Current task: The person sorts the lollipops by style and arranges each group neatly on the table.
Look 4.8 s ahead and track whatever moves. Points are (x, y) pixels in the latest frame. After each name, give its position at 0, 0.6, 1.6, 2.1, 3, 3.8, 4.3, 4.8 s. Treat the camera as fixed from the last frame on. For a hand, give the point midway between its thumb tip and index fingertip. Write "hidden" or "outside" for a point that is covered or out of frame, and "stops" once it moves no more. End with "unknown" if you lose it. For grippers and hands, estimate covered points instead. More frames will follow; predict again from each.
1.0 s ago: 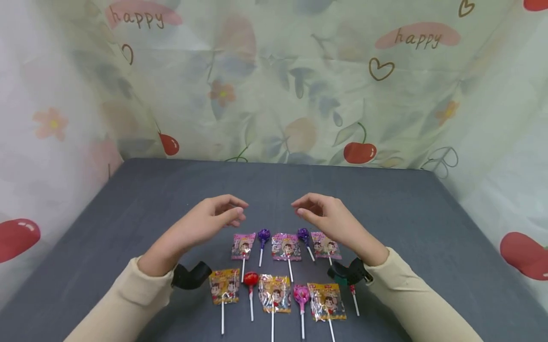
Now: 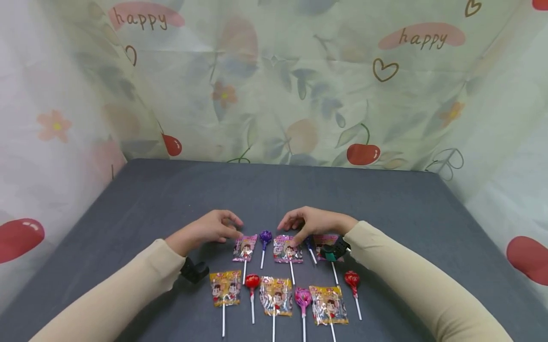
flat lollipop in pink wrapper: (245, 249) (246, 249) (246, 249) (245, 242) (225, 196) (233, 212) stops
left hand: (244, 228) (249, 237) (249, 242) (249, 235) (226, 188) (233, 203) (235, 204) (237, 205)

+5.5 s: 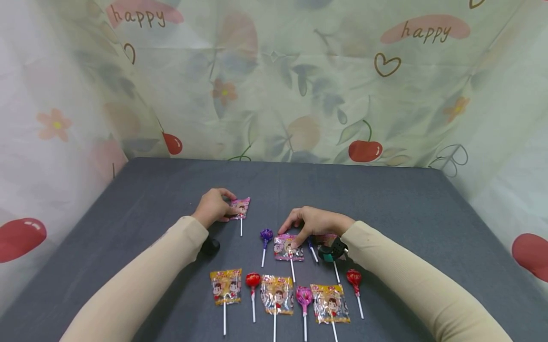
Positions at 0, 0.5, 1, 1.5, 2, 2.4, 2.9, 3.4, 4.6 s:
flat lollipop in pink wrapper: (289, 248) (289, 248) (288, 246) (287, 238) (289, 223) (284, 195) (264, 192) (258, 198) (261, 209)
right hand: (285, 237) (286, 237) (287, 237) (290, 230) (291, 213) (286, 182) (270, 182) (263, 189) (268, 201)

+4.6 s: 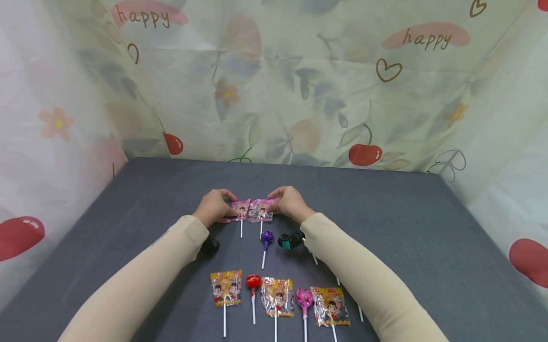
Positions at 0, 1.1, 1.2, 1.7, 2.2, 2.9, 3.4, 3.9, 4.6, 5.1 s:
right hand: (268, 203) (268, 204) (268, 204) (268, 205) (268, 204) (292, 170) (322, 189) (328, 217) (327, 236) (325, 241)

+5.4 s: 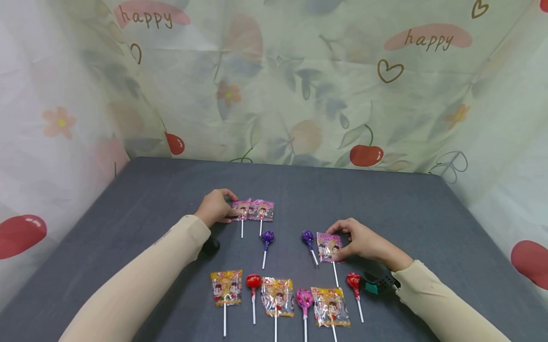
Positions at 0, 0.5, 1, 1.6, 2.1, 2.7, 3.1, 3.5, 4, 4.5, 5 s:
flat lollipop in pink wrapper: (330, 248) (331, 240) (334, 222) (322, 180) (302, 167) (287, 193) (285, 207) (285, 211) stops
right hand: (327, 243) (329, 233) (331, 213) (326, 169) (310, 157) (293, 184) (290, 198) (291, 204) (291, 206) (291, 206) (295, 189)

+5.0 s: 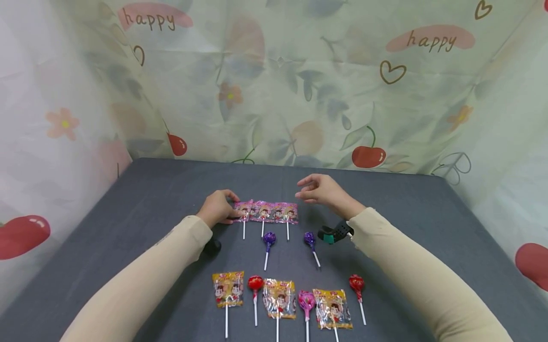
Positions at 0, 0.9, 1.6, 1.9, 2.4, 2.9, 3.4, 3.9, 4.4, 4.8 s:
flat lollipop in orange wrapper: (332, 310) (332, 310) (332, 310) (332, 311) (333, 311) (335, 311) (335, 299) (338, 283) (341, 245) (336, 212)
right hand: (297, 190) (323, 247) (322, 292) (321, 298) (322, 299) (327, 300) (327, 291) (332, 274) (335, 234) (332, 200)

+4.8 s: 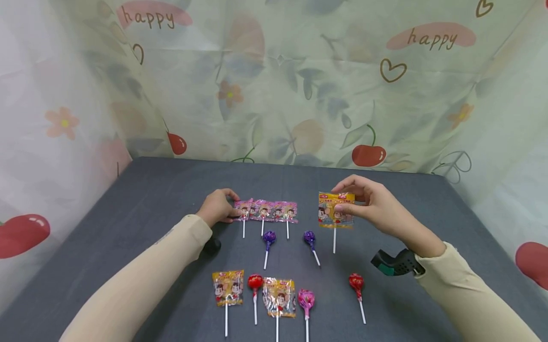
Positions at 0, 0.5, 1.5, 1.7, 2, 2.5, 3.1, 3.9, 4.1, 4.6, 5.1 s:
flat lollipop in orange wrapper: (336, 211) (320, 187) (311, 207) (311, 211) stops
right hand: (332, 199) (318, 176) (308, 196) (308, 200) (307, 203) (308, 203) (308, 203) (308, 200) (309, 186) (294, 193) (275, 255)

